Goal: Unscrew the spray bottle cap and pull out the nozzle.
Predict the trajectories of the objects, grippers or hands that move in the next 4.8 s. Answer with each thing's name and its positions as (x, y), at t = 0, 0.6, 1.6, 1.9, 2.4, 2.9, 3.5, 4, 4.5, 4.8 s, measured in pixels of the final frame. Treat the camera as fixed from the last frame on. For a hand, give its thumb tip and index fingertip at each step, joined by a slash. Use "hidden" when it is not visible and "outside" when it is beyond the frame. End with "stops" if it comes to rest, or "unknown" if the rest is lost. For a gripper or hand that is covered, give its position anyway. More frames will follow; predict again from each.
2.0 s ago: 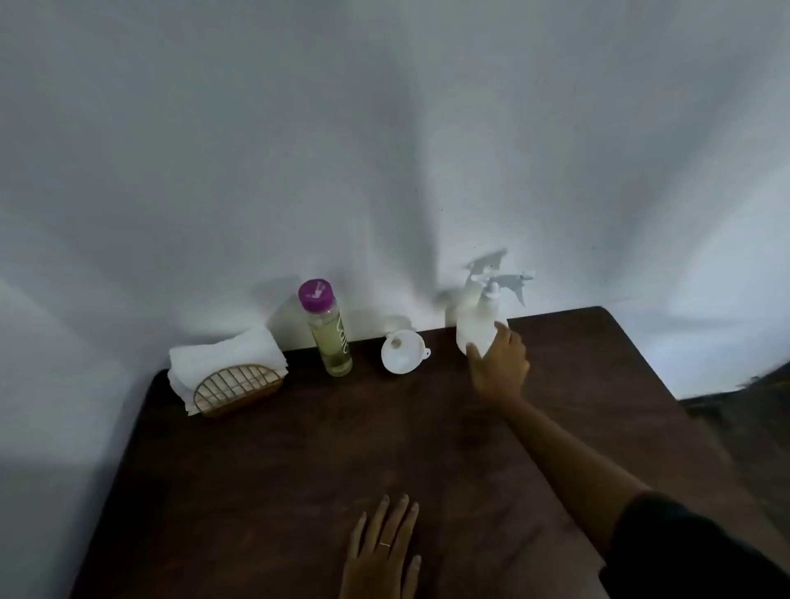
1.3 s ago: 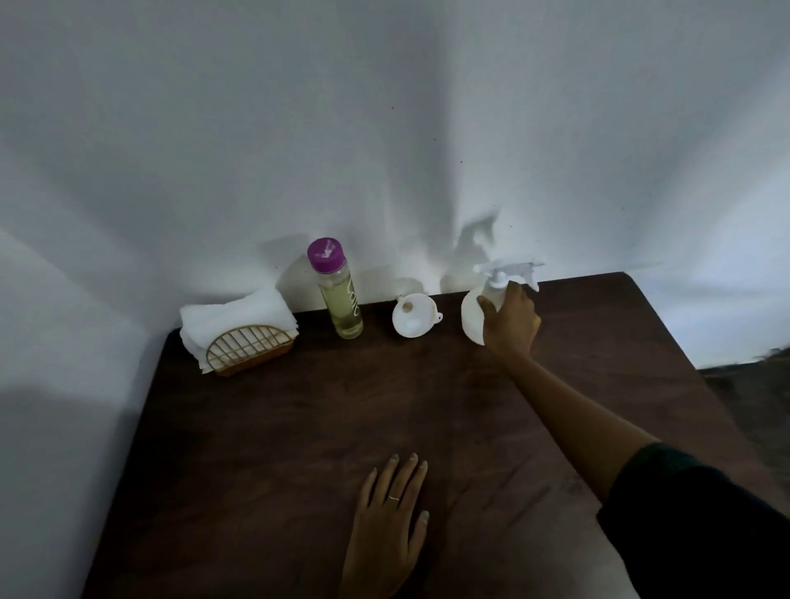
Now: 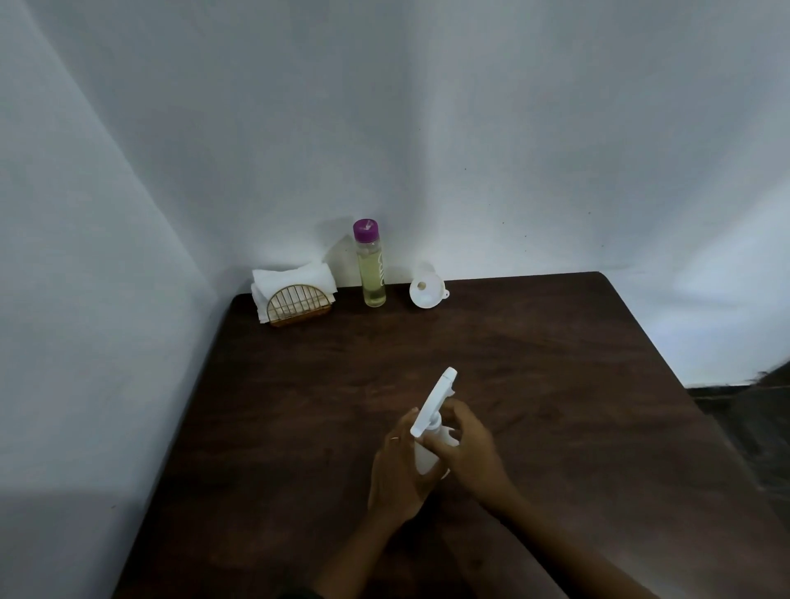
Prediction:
white trigger spray nozzle with tube: (436, 401) (421, 404) (427, 401) (423, 402) (420, 400) (420, 394) (419, 310) (467, 264) (516, 243) (581, 275)
right hand: (419, 431)/(426, 409) (420, 427)/(417, 411) (409, 432)/(428, 379) (414, 428)/(427, 386) (421, 433)/(422, 387) (417, 424)/(420, 403) (404, 354)/(417, 325) (444, 306)/(455, 279) (505, 275)/(503, 264) (582, 285)/(571, 277)

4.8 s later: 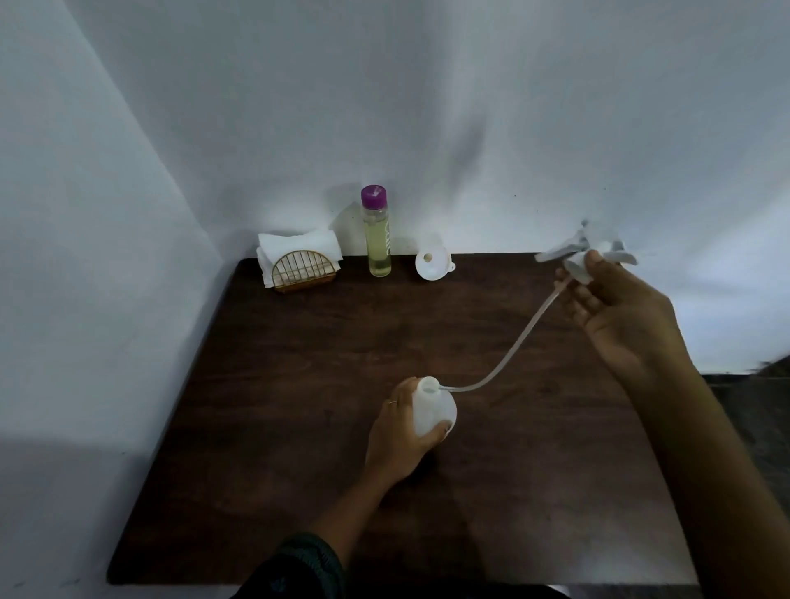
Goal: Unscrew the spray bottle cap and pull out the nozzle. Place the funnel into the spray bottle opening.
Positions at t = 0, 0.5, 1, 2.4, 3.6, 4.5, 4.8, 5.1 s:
white trigger spray nozzle with tube: (589, 248) (605, 332) (495, 389) (476, 393) stops
white plastic funnel: (432, 263) (432, 263) (432, 263) (432, 263) (425, 255) (435, 314) (439, 343) (440, 356)
left hand: (451, 423)/(419, 376) (448, 423)/(416, 377) (448, 424)/(415, 376) (374, 365)/(384, 360) (427, 270)/(407, 256) (422, 338)/(403, 299) (417, 375)/(408, 339) (437, 395)/(420, 372)
right hand: (589, 257)/(578, 249) (624, 346)/(593, 332) (505, 397)/(491, 397) (502, 367)/(497, 356) (438, 277)/(442, 261) (465, 324)/(462, 295) (470, 344)/(463, 318) (471, 352)/(461, 333)

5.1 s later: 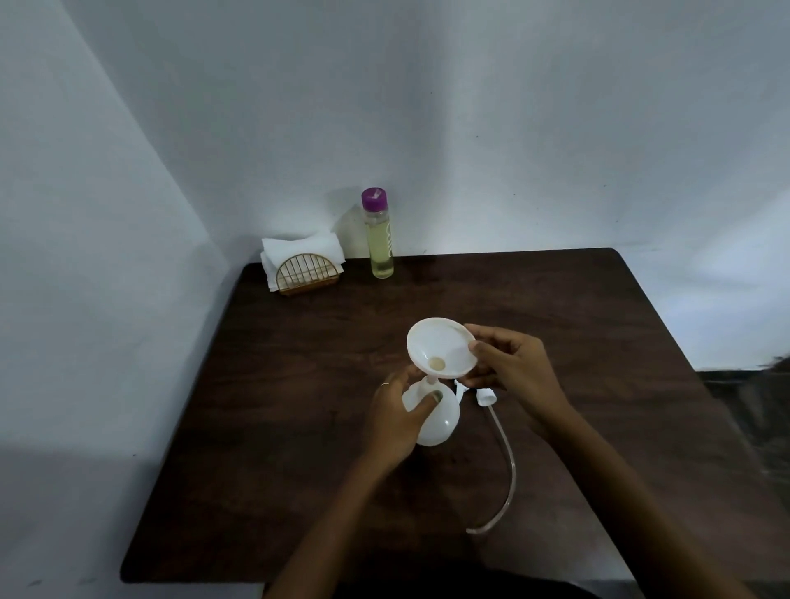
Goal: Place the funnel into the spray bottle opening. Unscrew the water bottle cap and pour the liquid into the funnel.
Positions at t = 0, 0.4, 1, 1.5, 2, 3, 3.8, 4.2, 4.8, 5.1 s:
white plastic funnel: (442, 350) (434, 362) stops
clear water bottle: (379, 242) (379, 242) (379, 242) (379, 242) (379, 242) (389, 247) (421, 250) (422, 258) (425, 263) (426, 265)
purple bottle cap: (374, 199) (374, 199) (374, 199) (374, 199) (374, 199) (384, 189) (418, 147) (420, 157) (430, 177) (427, 177)
left hand: (441, 390)/(424, 367) (435, 388)/(415, 375) (428, 405)/(412, 372) (383, 338)/(372, 323) (393, 276)/(365, 261) (402, 243)/(381, 232) (448, 238)/(417, 227) (455, 250)/(421, 237) (456, 262)/(427, 245) (456, 265)/(425, 246)
right hand: (473, 345)/(463, 327) (464, 358)/(454, 342) (480, 350)/(466, 349) (459, 307)/(455, 306) (387, 250)/(402, 224) (367, 221)/(386, 200) (397, 165)/(407, 136) (400, 176)/(403, 127) (430, 200)/(399, 177) (407, 202)/(414, 171)

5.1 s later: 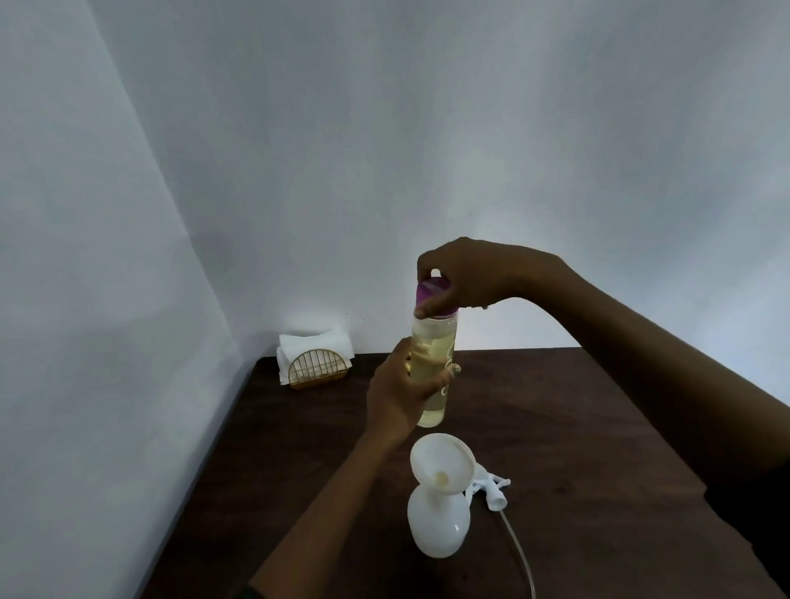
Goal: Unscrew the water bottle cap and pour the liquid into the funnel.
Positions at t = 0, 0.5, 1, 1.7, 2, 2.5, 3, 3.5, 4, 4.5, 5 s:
clear water bottle: (432, 363) (431, 365) (432, 366) (434, 367) (434, 368) (428, 360) (426, 365) (432, 363) (442, 354) (485, 364) (502, 433)
purple bottle cap: (433, 295) (433, 299) (433, 295) (430, 299) (437, 294) (493, 313) (547, 531) (550, 541) stops
left hand: (459, 364)/(431, 346) (460, 366)/(429, 347) (458, 365)/(431, 347) (460, 367)/(432, 351) (460, 370)/(435, 351) (454, 371)/(427, 353) (453, 376)/(428, 363) (462, 374)/(435, 360) (442, 366)/(437, 352) (433, 414)/(422, 402) (413, 446)/(417, 473)
right hand: (417, 313)/(422, 287) (430, 316)/(409, 307) (407, 313)/(411, 284) (412, 328)/(401, 289) (426, 313)/(415, 293) (480, 316)/(497, 296) (536, 545)/(553, 542) (507, 448)/(516, 428) (412, 360)/(422, 342) (455, 376)/(464, 350) (492, 465)/(501, 442)

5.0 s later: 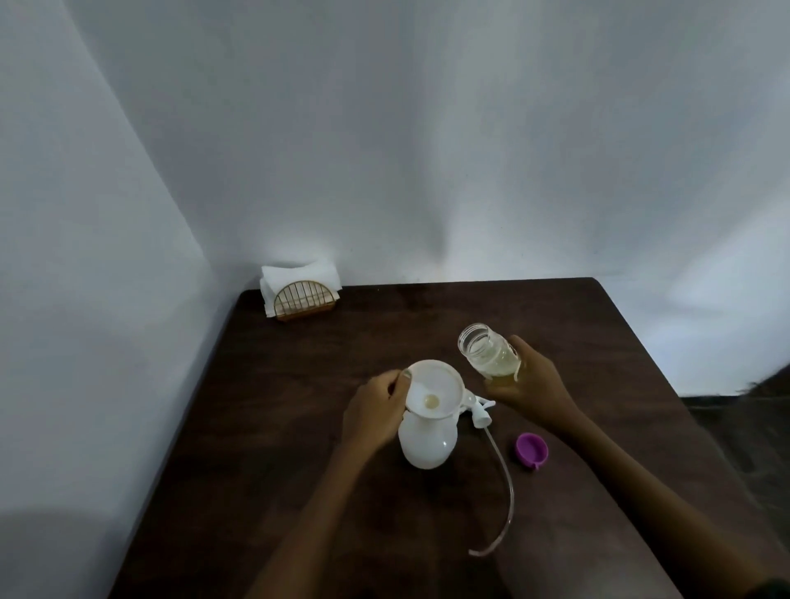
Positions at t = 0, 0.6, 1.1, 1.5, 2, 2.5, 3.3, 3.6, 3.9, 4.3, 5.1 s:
clear water bottle: (495, 357) (503, 378) (509, 379) (511, 375) (514, 374) (515, 373) (512, 374) (513, 373) (513, 372) (513, 370) (519, 368)
right hand: (485, 386)/(494, 365) (480, 400)/(489, 365) (483, 397)/(491, 358) (475, 396)/(490, 360) (476, 393)/(489, 349) (479, 393)/(487, 346) (479, 397)/(482, 346) (481, 395)/(480, 344) (482, 392)/(480, 342) (482, 390)/(480, 337) (489, 387)/(485, 334)

